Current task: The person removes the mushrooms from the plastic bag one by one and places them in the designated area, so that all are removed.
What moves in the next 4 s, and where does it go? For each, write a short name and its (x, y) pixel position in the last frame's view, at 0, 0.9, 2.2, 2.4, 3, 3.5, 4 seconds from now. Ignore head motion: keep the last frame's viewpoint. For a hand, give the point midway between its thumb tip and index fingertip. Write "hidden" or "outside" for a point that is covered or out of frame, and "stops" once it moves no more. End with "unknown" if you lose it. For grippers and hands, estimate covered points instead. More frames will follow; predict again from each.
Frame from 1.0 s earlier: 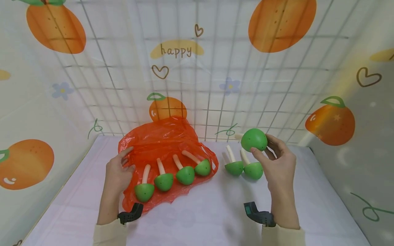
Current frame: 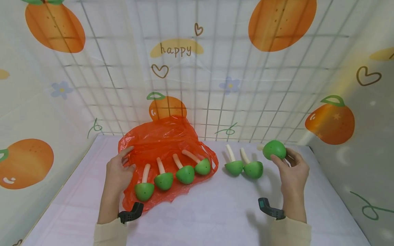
green-capped toy mushroom: (273, 150) (273, 159) (273, 166) stops
right hand: (287, 150) (287, 160) (289, 169) (290, 168) (284, 154) (265, 147) (240, 148)

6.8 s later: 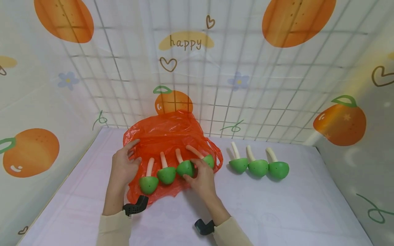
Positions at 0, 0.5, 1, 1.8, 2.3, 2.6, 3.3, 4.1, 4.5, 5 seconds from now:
green-capped toy mushroom: (184, 166) (184, 166) (185, 164) (189, 159) (198, 157) (208, 154) (262, 141) (298, 151) (302, 158) (305, 165)
right hand: (199, 165) (199, 166) (200, 163) (204, 159) (216, 158) (227, 154) (276, 143) (312, 152) (318, 158) (321, 165)

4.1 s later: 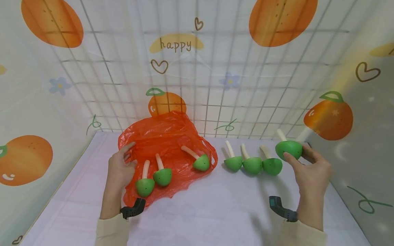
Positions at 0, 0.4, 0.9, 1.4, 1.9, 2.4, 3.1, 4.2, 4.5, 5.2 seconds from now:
green-capped toy mushroom: (288, 147) (293, 154) (296, 160) (294, 166) (293, 168) stops
right hand: (303, 147) (309, 153) (312, 160) (310, 166) (309, 168) (309, 168) (314, 162) (252, 140) (238, 142) (203, 153)

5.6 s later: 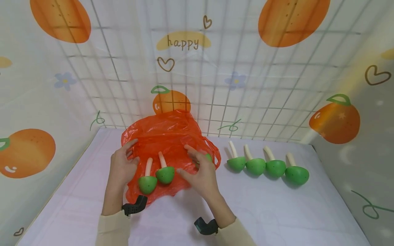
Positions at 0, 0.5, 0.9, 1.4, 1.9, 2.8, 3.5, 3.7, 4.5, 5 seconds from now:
green-capped toy mushroom: (165, 172) (165, 172) (165, 171) (164, 171) (165, 170) (169, 168) (173, 167) (174, 167) (186, 163) (202, 166)
right hand: (194, 156) (187, 165) (183, 169) (181, 170) (180, 170) (185, 167) (191, 166) (192, 165) (203, 160) (221, 165)

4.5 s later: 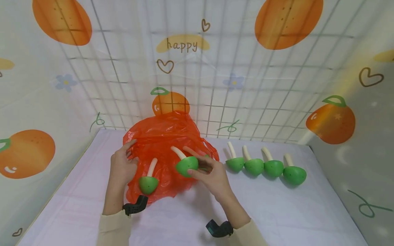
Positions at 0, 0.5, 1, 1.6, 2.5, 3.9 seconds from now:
green-capped toy mushroom: (185, 163) (201, 166) (220, 174) (241, 183) (247, 183) (245, 184)
right hand: (202, 160) (220, 165) (239, 172) (259, 181) (267, 182) (270, 178)

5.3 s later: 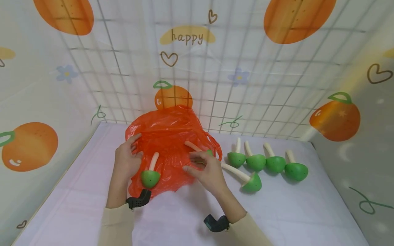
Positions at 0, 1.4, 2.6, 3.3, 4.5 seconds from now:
green-capped toy mushroom: (151, 175) (151, 174) (155, 172) (169, 168) (251, 160)
right hand: (199, 159) (165, 174) (168, 174) (183, 172) (260, 165)

